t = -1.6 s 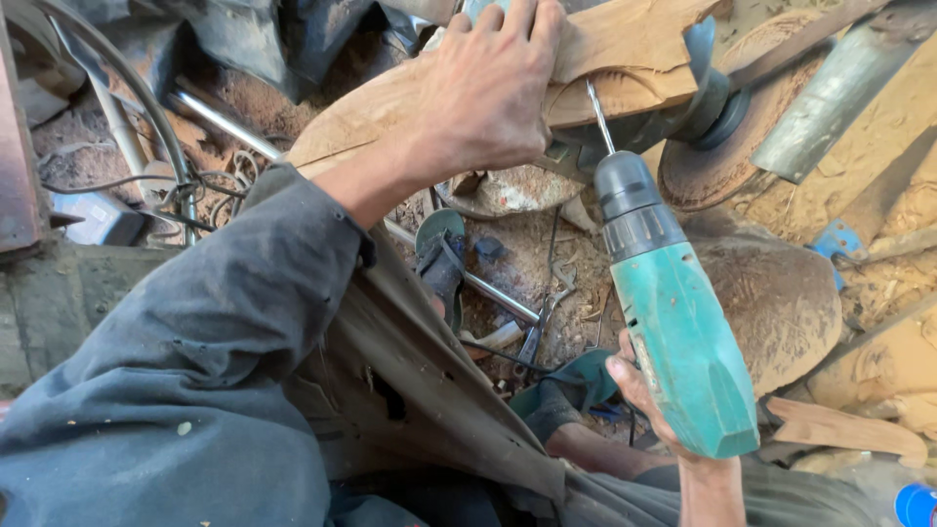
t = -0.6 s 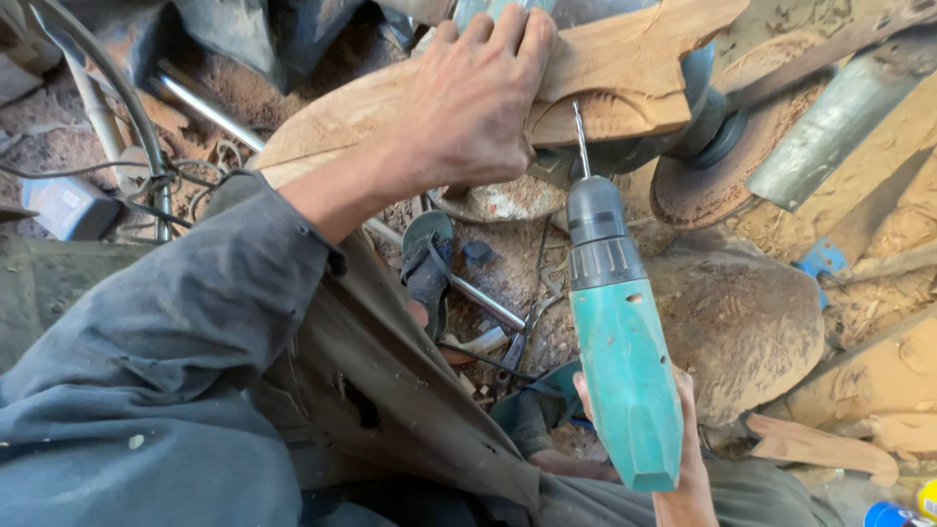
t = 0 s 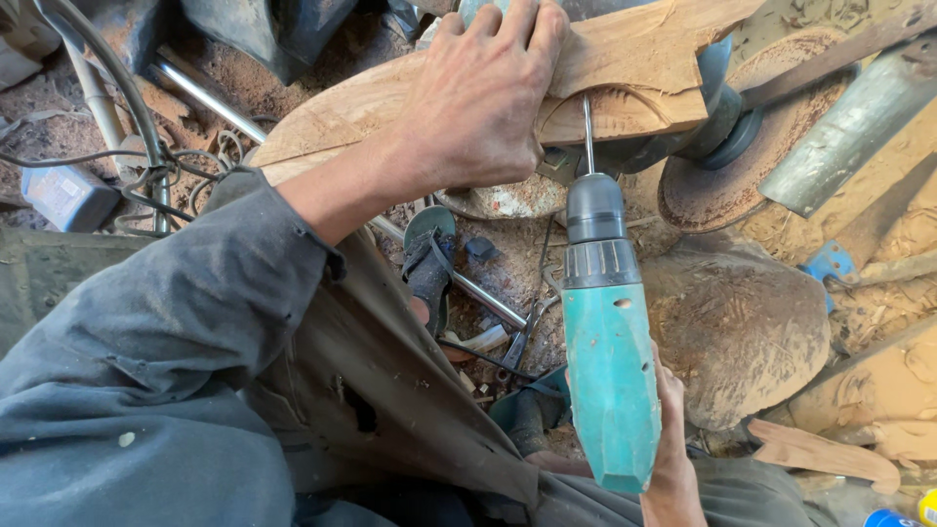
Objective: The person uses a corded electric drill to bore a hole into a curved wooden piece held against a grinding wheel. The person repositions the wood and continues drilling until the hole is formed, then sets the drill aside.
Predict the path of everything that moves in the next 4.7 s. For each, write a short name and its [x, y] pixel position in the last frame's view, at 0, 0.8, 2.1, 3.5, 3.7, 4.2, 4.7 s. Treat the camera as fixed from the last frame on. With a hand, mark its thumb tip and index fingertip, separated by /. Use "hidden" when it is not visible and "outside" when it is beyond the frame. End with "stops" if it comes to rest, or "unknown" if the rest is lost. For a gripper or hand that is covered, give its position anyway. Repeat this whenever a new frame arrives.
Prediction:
teal corded electric drill: [606, 325] [585, 309] [568, 339] [734, 351] [727, 348] [708, 365] [669, 391]
curved carved wooden piece: [388, 95] [391, 97] [406, 105] [470, 15] [509, 52] [546, 53] [608, 65]
left hand: [508, 126]/[546, 21] [511, 126]/[549, 24] [518, 126]/[544, 15] [452, 29]/[450, 20] [503, 83]/[508, 77] [414, 160]/[389, 130] [471, 82]/[463, 101]
right hand: [657, 350]/[605, 334] [565, 380]/[601, 323] [592, 401]/[624, 349] [662, 381]/[707, 360] [648, 393]/[686, 370] [638, 421]/[676, 387] [605, 437]/[633, 414]

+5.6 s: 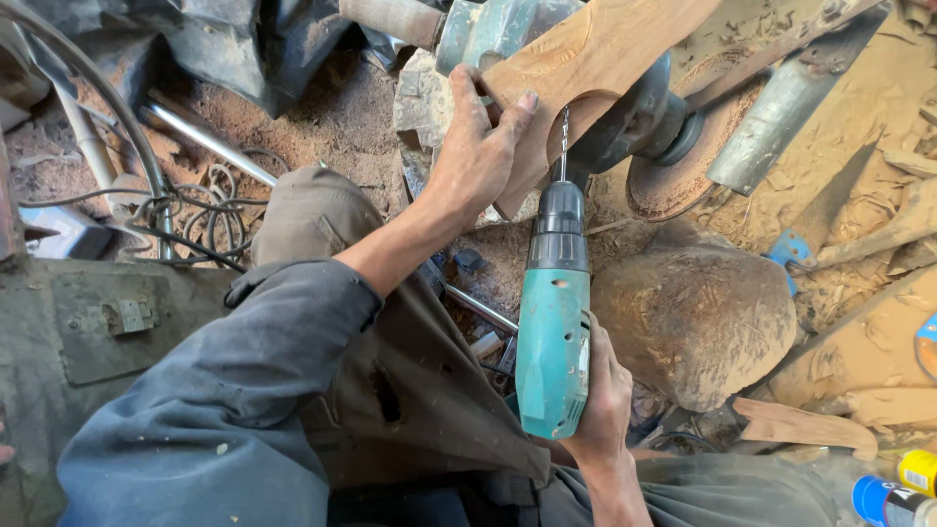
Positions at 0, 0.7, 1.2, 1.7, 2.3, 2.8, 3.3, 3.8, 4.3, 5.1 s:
teal corded electric drill: [555, 305] [542, 295] [667, 281] [677, 255] [677, 245] [617, 259] [627, 284] [660, 264] [696, 226] [636, 251]
curved carved wooden piece: [603, 51] [590, 55] [625, 50] [631, 58] [629, 50] [584, 42] [606, 52] [626, 57] [634, 59] [606, 43]
left hand: [533, 97]/[498, 74] [532, 102]/[501, 63] [513, 90]/[482, 36] [514, 80]/[485, 41] [520, 74]/[492, 39] [515, 93]/[483, 75] [519, 90]/[501, 83] [511, 79]/[487, 55] [515, 79]/[490, 49] [511, 86]/[497, 92]
right hand: [544, 367]/[587, 316] [540, 349]/[581, 295] [632, 346]/[615, 296] [679, 304]/[637, 282] [681, 288]/[634, 269] [589, 317]/[572, 284] [584, 347]/[579, 295] [654, 318]/[621, 287] [706, 281]/[661, 263] [616, 307]/[593, 277]

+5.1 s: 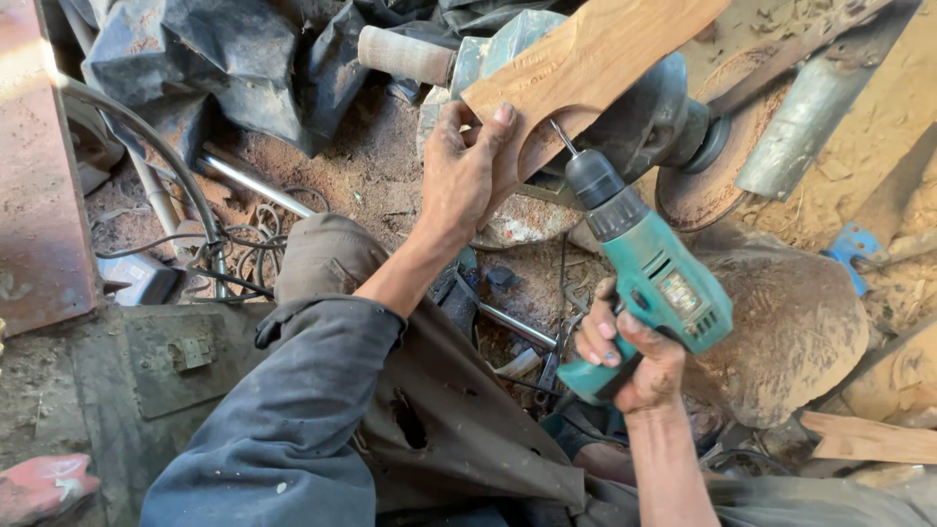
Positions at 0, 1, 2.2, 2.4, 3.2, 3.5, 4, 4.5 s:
teal corded electric drill: [647, 261] [618, 268] [688, 223] [673, 233] [635, 274] [638, 288] [567, 309] [540, 288]
curved carved wooden piece: [600, 51] [589, 43] [631, 54] [610, 41] [633, 47] [654, 42] [589, 41] [606, 43]
left hand: [506, 105]/[496, 110] [517, 117]/[509, 114] [498, 82]/[488, 71] [499, 82]/[494, 72] [521, 127]/[523, 120] [519, 104]/[522, 108] [505, 91]/[467, 67] [515, 100]/[460, 74]
right hand: [628, 320]/[606, 288] [580, 333]/[574, 300] [685, 293]/[650, 268] [655, 301]/[629, 272] [587, 351]/[590, 294] [581, 355]/[600, 305] [565, 363]/[584, 318] [576, 329]/[590, 281]

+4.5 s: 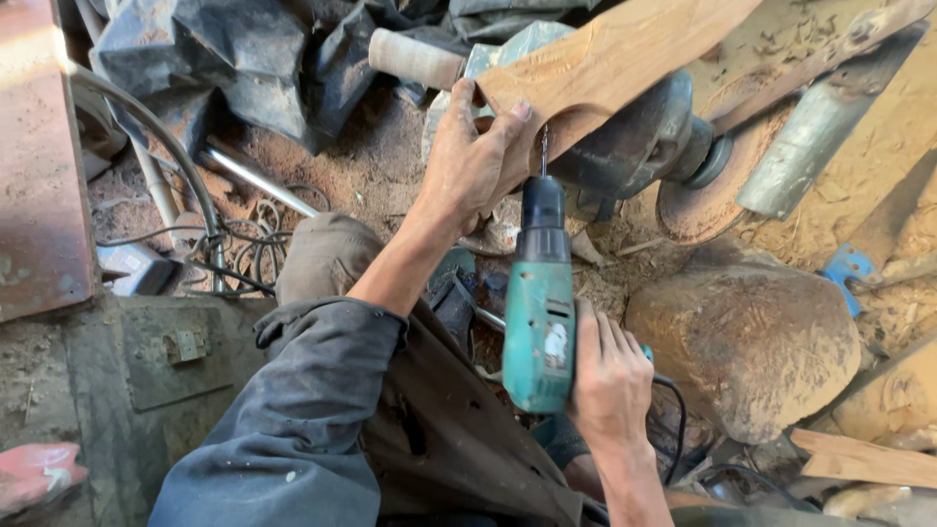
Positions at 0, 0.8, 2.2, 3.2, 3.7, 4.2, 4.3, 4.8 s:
teal corded electric drill: [539, 297] [584, 297] [674, 283] [650, 270] [645, 278] [637, 280] [637, 292] [618, 308]
curved carved wooden piece: [618, 56] [640, 84] [617, 49] [624, 63] [629, 64] [612, 53] [616, 58] [602, 50]
left hand: [524, 107]/[469, 78] [511, 105]/[493, 74] [536, 115]/[488, 69] [539, 146]/[508, 119] [537, 146]/[503, 113] [542, 148]/[502, 123] [542, 147]/[501, 124] [539, 135]/[498, 109]
right hand: [572, 340]/[590, 293] [633, 334]/[632, 289] [639, 343]/[626, 300] [625, 327]/[605, 299] [629, 334]/[601, 309] [611, 335]/[594, 331] [606, 339]/[590, 335] [596, 358]/[579, 351]

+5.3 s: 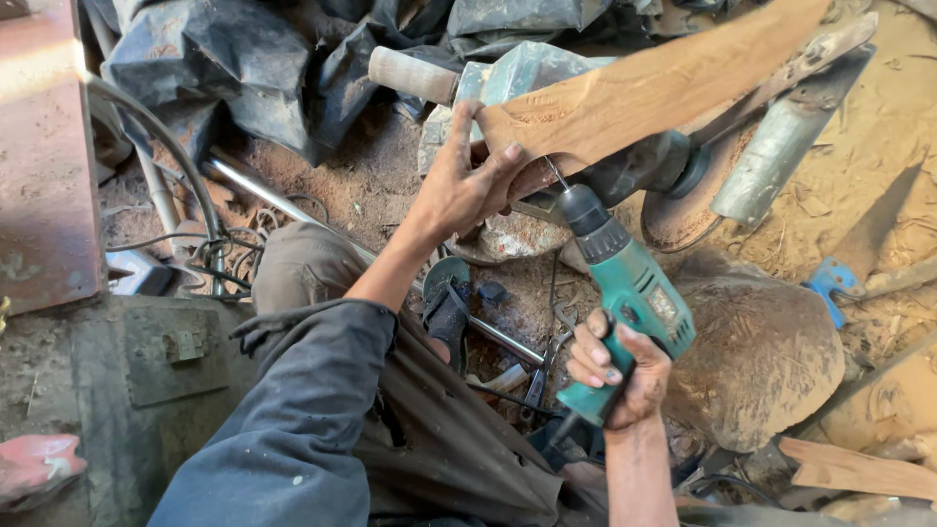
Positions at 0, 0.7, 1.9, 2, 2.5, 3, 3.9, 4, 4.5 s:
teal corded electric drill: [627, 278] [626, 295] [645, 299] [647, 295] [640, 281] [629, 265] [609, 305] [611, 299] [565, 325]
curved carved wooden piece: [641, 95] [611, 86] [620, 85] [628, 81] [644, 94] [591, 79] [553, 79] [562, 74] [546, 68]
left hand: [519, 150]/[487, 103] [503, 150]/[479, 125] [516, 126]/[479, 91] [515, 130]/[484, 99] [518, 138]/[487, 97] [506, 145]/[483, 125] [497, 151]/[471, 140] [489, 147]/[469, 136] [464, 116]/[444, 104]
right hand: [627, 328]/[601, 330] [605, 352]/[585, 333] [641, 355]/[611, 342] [641, 354]/[611, 340] [643, 332]/[620, 332] [605, 326]/[587, 325] [585, 360]/[569, 351] [579, 361]/[565, 351] [539, 376]/[538, 352]

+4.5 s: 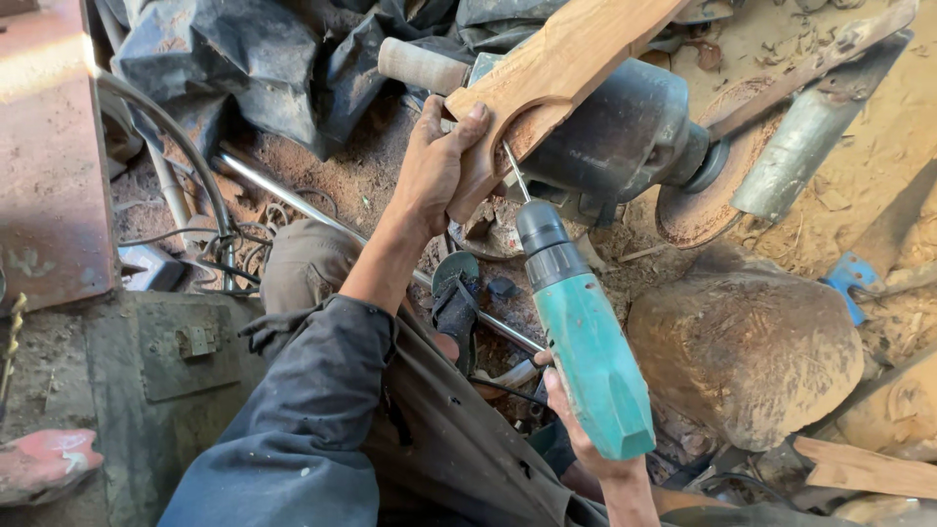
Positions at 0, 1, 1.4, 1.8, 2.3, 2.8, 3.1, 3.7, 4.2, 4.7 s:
teal corded electric drill: [578, 322] [546, 317] [568, 320] [615, 345] [666, 332] [712, 338] [735, 344] [737, 345] [742, 351] [737, 344]
curved carved wooden piece: [568, 56] [643, 105] [644, 107] [500, 22] [699, 86] [471, 66] [378, 117] [465, 185] [548, 172] [549, 161]
left hand: [481, 104]/[461, 92] [523, 138]/[492, 106] [527, 146]/[492, 118] [488, 79]/[452, 29] [513, 180]/[506, 170] [546, 199]/[548, 185] [588, 217]/[566, 199] [582, 186]/[610, 197] [553, 200]/[541, 144] [533, 146]/[530, 137]
right hand: [549, 373]/[549, 349] [578, 358]/[590, 332] [593, 371]/[612, 340] [619, 392]/[652, 360] [633, 383]/[664, 358] [649, 385]/[700, 341] [663, 387]/[718, 344] [665, 393]/[708, 355] [673, 393]/[705, 356] [667, 390]/[697, 354]

